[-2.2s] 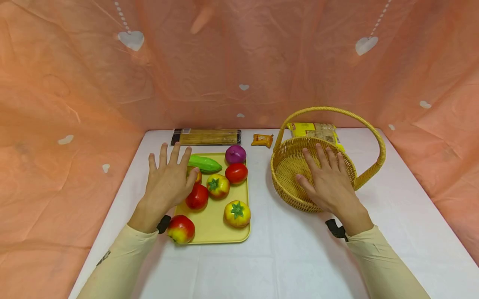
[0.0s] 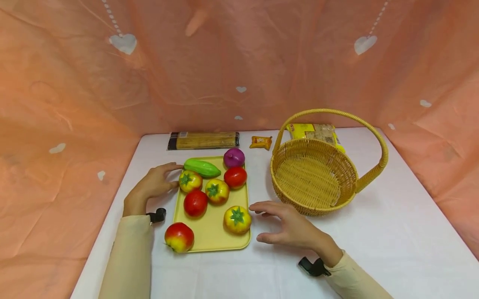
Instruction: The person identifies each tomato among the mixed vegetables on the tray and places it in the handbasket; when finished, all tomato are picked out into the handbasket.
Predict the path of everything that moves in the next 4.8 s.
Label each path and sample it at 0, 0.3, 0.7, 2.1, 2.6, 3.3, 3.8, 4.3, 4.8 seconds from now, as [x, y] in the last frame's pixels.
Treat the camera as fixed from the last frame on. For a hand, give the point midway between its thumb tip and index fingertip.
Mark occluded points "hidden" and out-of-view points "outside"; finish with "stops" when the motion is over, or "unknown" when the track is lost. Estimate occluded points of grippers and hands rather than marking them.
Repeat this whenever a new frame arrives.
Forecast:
red and yellow tomato: [237, 220] [237, 220] [236, 217] [269, 174] [292, 165] [286, 182] [283, 185] stops
right hand: [250, 225] [245, 226] [240, 218] [273, 174] [295, 165] [286, 182] [291, 179] [255, 187] [224, 195]

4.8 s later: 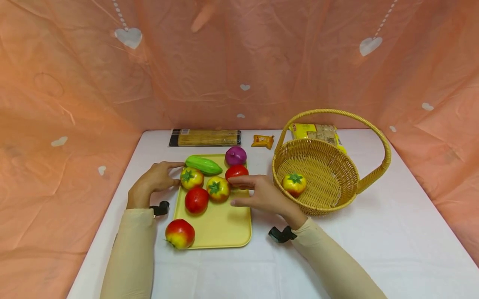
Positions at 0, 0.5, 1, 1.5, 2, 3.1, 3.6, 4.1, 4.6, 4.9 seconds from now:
red and yellow tomato: [219, 189] [212, 189] [210, 193] [210, 196] [213, 198] [317, 193] [299, 191] stops
right hand: [226, 193] [215, 188] [210, 192] [211, 196] [213, 198] [318, 191] [299, 191] [293, 189] [297, 186] [280, 190]

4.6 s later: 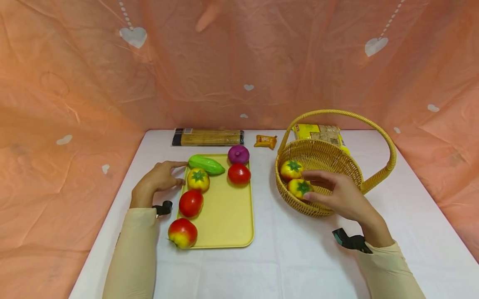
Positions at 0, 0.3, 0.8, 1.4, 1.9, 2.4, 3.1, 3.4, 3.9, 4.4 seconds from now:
red and yellow tomato: [239, 174] [239, 174] [239, 174] [238, 174] [237, 174] [232, 190] [233, 187] [232, 189] [274, 197] [322, 195]
right hand: [300, 187] [283, 190] [244, 189] [233, 177] [232, 174] [228, 180] [228, 187] [229, 189] [270, 197] [316, 193]

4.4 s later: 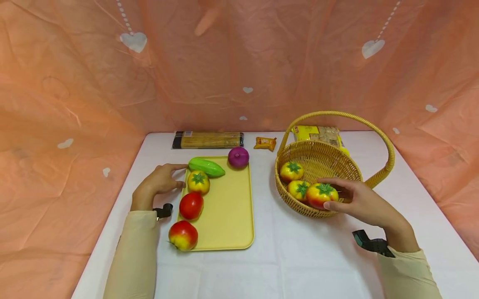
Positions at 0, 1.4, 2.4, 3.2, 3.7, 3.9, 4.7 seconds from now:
red and yellow tomato: [322, 196] [302, 191] stops
red and yellow tomato: [198, 183] [198, 183] [198, 183] [200, 187] [204, 188] [210, 188] [284, 174]
right hand: [315, 194] [282, 183] [199, 181] [193, 186] [197, 187] [205, 189] [282, 175]

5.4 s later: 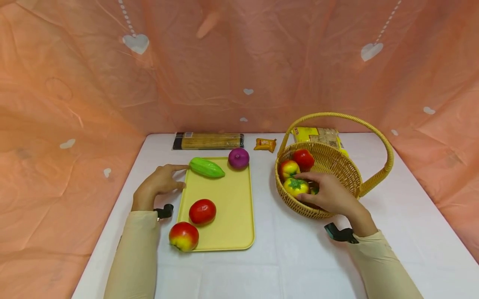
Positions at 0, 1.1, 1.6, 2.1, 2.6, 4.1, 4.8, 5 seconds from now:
red and yellow tomato: [296, 188] [301, 176] stops
red and yellow tomato: [202, 212] [202, 212] [200, 213] [195, 205] [196, 205] [314, 195] [302, 195] [302, 195]
right hand: [293, 188] [249, 197] [203, 213] [192, 208] [194, 202] [317, 189] [303, 186] [299, 188]

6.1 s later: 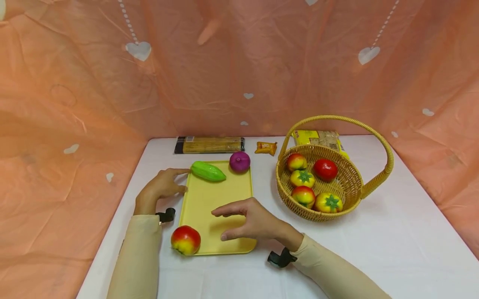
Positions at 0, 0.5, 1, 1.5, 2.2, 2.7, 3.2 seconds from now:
red and yellow tomato: [186, 240] [186, 239] [186, 233] [202, 224] [281, 194] [294, 178] [294, 179]
right hand: [214, 226] [185, 244] [183, 233] [203, 223] [283, 193] [296, 178] [294, 178]

